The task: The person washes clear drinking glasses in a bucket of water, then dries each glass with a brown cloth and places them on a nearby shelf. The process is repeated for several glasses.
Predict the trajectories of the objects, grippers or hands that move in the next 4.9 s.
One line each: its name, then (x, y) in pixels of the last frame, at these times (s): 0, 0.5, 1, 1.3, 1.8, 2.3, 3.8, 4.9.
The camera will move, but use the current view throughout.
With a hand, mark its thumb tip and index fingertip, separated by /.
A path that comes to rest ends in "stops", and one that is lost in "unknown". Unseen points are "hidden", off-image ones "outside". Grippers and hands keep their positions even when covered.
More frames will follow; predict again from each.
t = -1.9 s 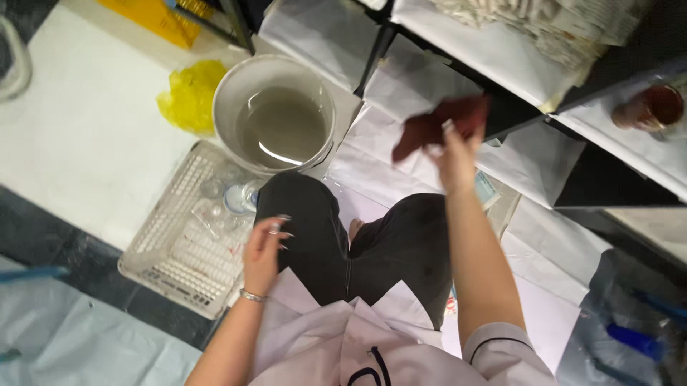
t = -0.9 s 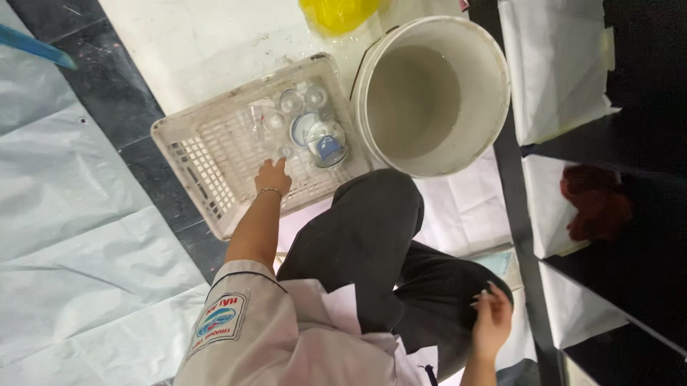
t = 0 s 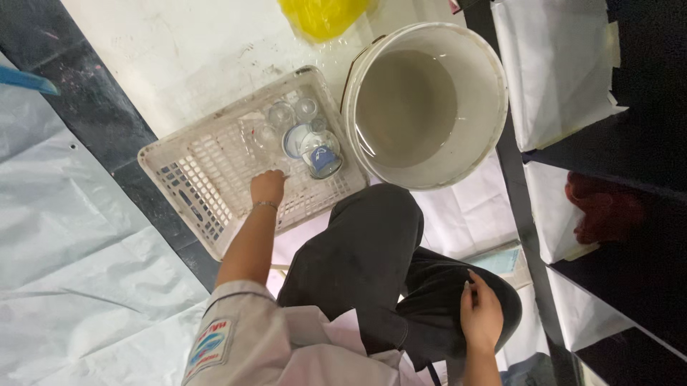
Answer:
small clear drinking glass: (279, 175) (384, 188) (386, 140) (403, 140) hidden hidden hidden hidden
left hand: (287, 177)/(281, 179) (359, 185)/(359, 174) (370, 157)/(363, 157) (379, 160)/(370, 159) (378, 163)/(369, 160) stops
right hand: (467, 285)/(471, 272) (368, 189)/(370, 145) (381, 153)/(387, 147) (380, 160)/(382, 157) (387, 143)/(385, 132) (386, 159)/(388, 155) (384, 149)/(392, 149) (381, 149)/(393, 148)

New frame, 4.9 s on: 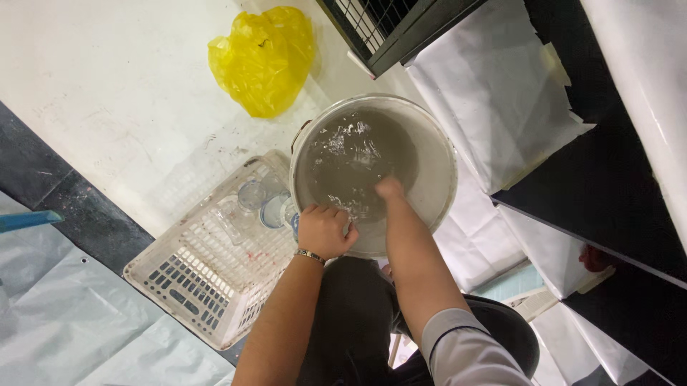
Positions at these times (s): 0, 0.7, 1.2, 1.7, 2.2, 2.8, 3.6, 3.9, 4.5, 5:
small clear drinking glass: hidden (364, 182) (366, 184) (367, 186) (356, 178) (359, 183) (364, 193) (349, 217) (339, 205) (303, 198)
left hand: (351, 223)/(342, 223) (351, 224)/(344, 225) (351, 223)/(343, 224) (350, 225)/(343, 227) (350, 225)/(344, 226) (347, 221)/(340, 222) (345, 215)/(333, 187) (365, 246)/(346, 211) (335, 213)/(310, 193) (313, 199)/(289, 188)
right hand: (367, 185)/(381, 180) (359, 160)/(351, 173) (373, 190)/(374, 185) (358, 161)/(353, 166) (351, 162)/(349, 164) (364, 192)/(365, 187) (375, 173)/(364, 156) (362, 193)/(355, 179) (359, 201)/(358, 194) (389, 222)/(400, 217)

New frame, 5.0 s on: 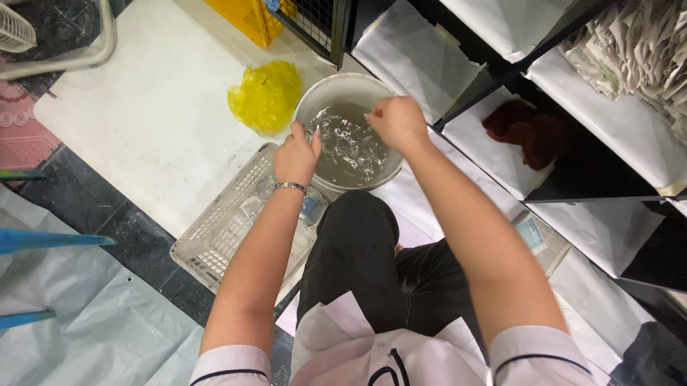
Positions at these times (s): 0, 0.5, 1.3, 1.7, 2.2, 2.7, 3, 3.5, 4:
reddish-brown cloth: (527, 131) (527, 131) (527, 131) (527, 131) (514, 123) (614, 245) outside hidden outside
small clear drinking glass: (309, 135) (307, 136) (316, 122) (320, 116) (296, 127) (315, 117) (313, 113) (423, 235) (467, 362)
left hand: (316, 133)/(298, 131) (315, 134)/(298, 130) (321, 91)/(306, 91) (303, 106)/(290, 111) (270, 128)/(284, 143) (295, 105)/(282, 109) (288, 106)/(278, 118) (383, 218)/(397, 234) (464, 357)/(459, 338)
right hand: (367, 117)/(375, 116) (365, 134)/(383, 97) (454, 204)/(457, 191) (485, 135)/(477, 140) (477, 121)/(473, 131) (483, 254)/(478, 231) (520, 384)/(518, 375) outside (490, 379)/outside

